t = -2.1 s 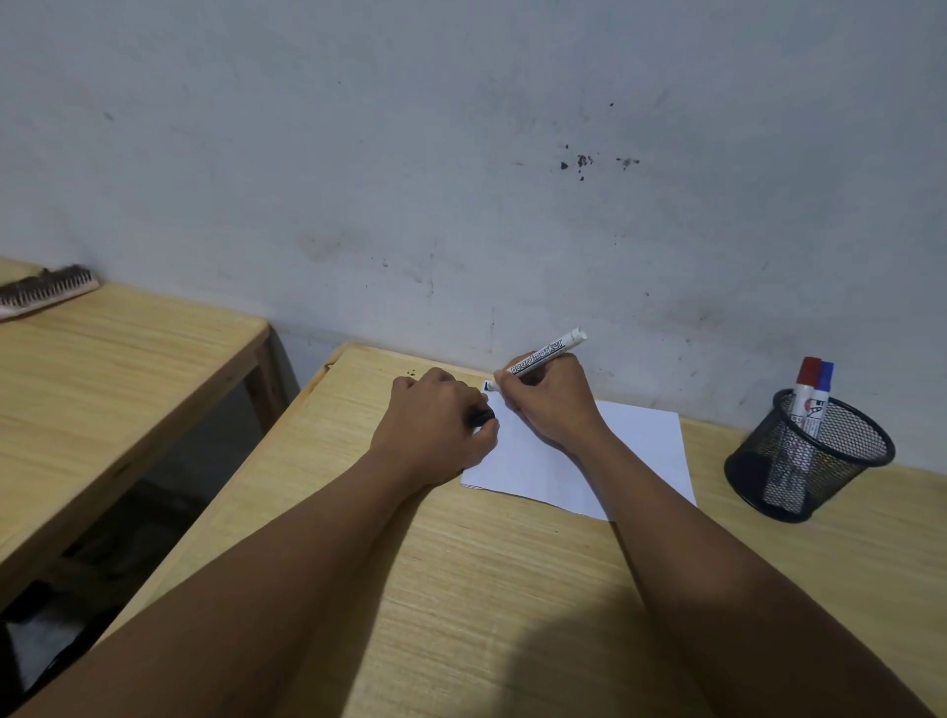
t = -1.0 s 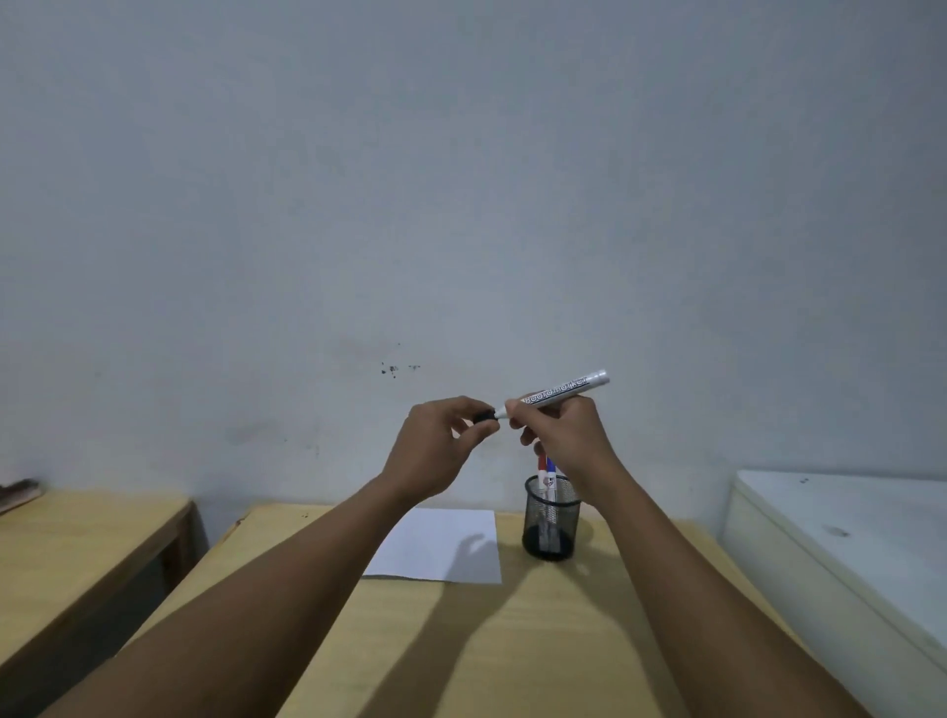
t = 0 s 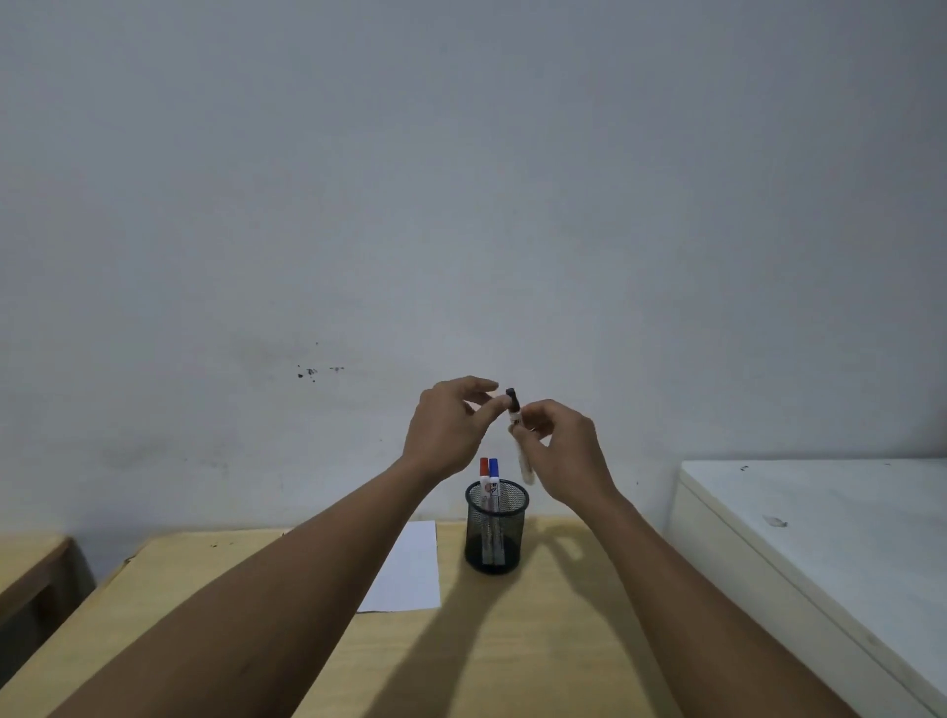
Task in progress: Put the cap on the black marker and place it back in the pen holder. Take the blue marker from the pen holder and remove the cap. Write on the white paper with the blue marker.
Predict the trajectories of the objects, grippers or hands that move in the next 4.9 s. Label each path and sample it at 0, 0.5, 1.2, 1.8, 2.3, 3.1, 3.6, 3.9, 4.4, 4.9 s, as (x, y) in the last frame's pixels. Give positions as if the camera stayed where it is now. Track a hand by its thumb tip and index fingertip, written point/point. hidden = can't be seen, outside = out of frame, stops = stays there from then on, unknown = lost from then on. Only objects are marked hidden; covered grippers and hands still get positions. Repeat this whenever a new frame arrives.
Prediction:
black marker: (521, 440) (511, 485) (500, 513) stops
blue marker: (496, 511) (496, 511) (506, 454) (464, 373) (414, 394) (338, 495) (327, 502) (329, 501) (330, 504) (336, 499)
black marker cap: (512, 400) (511, 451) hidden hidden hidden (494, 463) stops
blue marker cap: (494, 466) (495, 448) (497, 416) (404, 378) (345, 465) (278, 564) stops
left hand: (508, 396)/(497, 385) (493, 456)/(495, 448) (501, 397)/(498, 402) (412, 383)/(403, 383) (351, 425)/(350, 438) (290, 559)/(285, 557) (284, 566)/(281, 565) stops
right hand: (512, 423)/(514, 421) (513, 466)/(509, 438) (503, 426)/(509, 425) (454, 368)/(453, 374) (372, 404)/(372, 406) (299, 506)/(304, 510) (294, 517)/(298, 522) (296, 516)/(300, 524) (295, 520)/(304, 523) (297, 516)/(305, 518)

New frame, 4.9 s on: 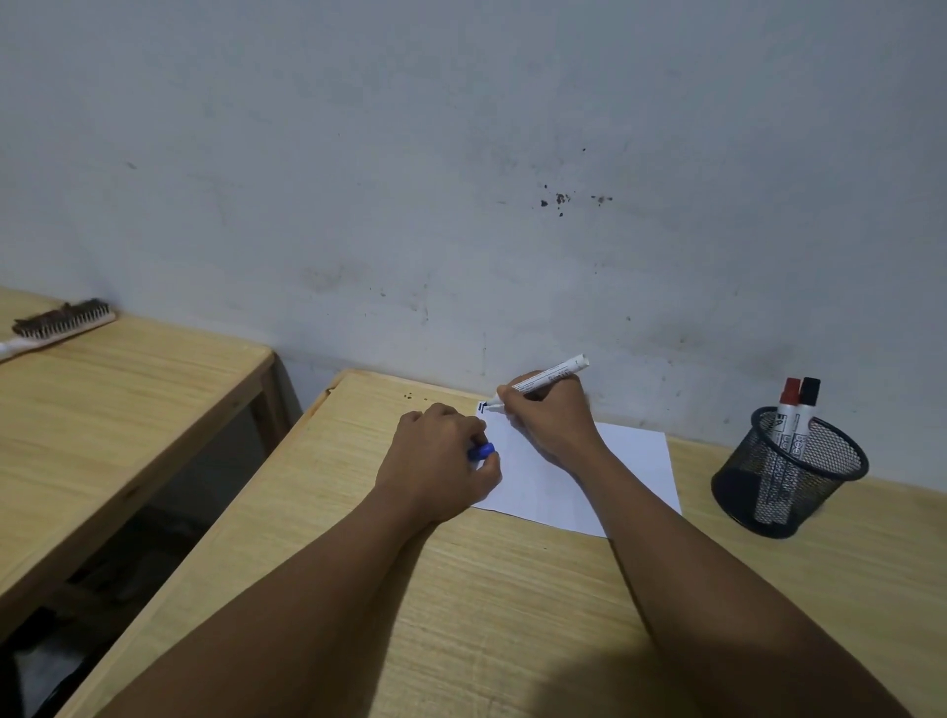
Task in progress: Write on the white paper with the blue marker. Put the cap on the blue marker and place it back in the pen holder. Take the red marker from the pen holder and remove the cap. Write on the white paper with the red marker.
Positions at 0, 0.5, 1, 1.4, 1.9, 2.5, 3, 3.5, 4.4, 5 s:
blue marker: (542, 380) (645, 358) outside outside (915, 419) (823, 444) (793, 456) stops
red marker: (777, 450) (777, 450) (777, 450) (777, 450) (777, 450) (777, 450) (771, 452) (833, 297) (718, 323) (546, 379)
blue marker cap: (481, 452) (511, 425) (785, 387) (891, 414) (900, 345) (840, 387) (802, 393) stops
red marker cap: (790, 391) (790, 391) (790, 391) (790, 391) (790, 391) (790, 391) (787, 385) (759, 250) (564, 351) (498, 454)
left hand: (493, 451)/(483, 448) (526, 426)/(519, 426) (826, 409)/(809, 387) outside/(927, 418) outside/(944, 340) (810, 391)/(783, 366) (806, 380)/(785, 361) (790, 226)/(764, 235) (571, 344)/(562, 378) (503, 449)/(497, 442)
right hand: (499, 390)/(505, 394) (597, 366)/(594, 365) (880, 382)/(853, 400) outside (929, 392)/(916, 387) (838, 415)/(851, 358) (854, 404)/(858, 352) (914, 317)/(879, 327) (671, 308)/(646, 328) (510, 391)/(515, 395)

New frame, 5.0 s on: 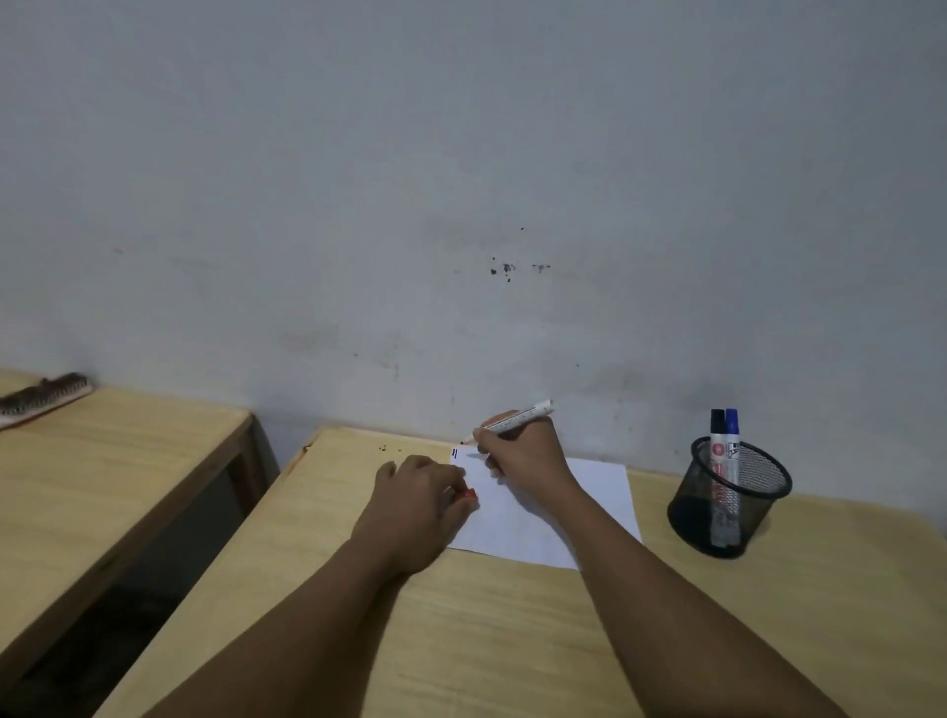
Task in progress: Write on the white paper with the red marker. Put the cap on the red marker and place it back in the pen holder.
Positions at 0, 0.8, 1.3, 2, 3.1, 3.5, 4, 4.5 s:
red marker: (511, 422) (502, 427) (501, 427) (508, 426) (918, 379) (942, 421) (853, 451) (775, 447)
red marker cap: (469, 496) (464, 497) (464, 497) (464, 496) (780, 405) (878, 430) (880, 379) (798, 392)
left hand: (473, 491)/(468, 484) (473, 491)/(460, 496) (471, 492)/(455, 499) (471, 489)/(459, 494) (760, 407)/(751, 392) (851, 417)/(832, 399) (877, 382)/(854, 344) (754, 503)/(724, 456)
right hand: (478, 436)/(482, 439) (472, 435)/(477, 443) (470, 435)/(477, 443) (472, 434)/(478, 443) (805, 366)/(785, 402) (897, 380)/(913, 401) (820, 425)/(842, 421) (784, 419)/(784, 362)

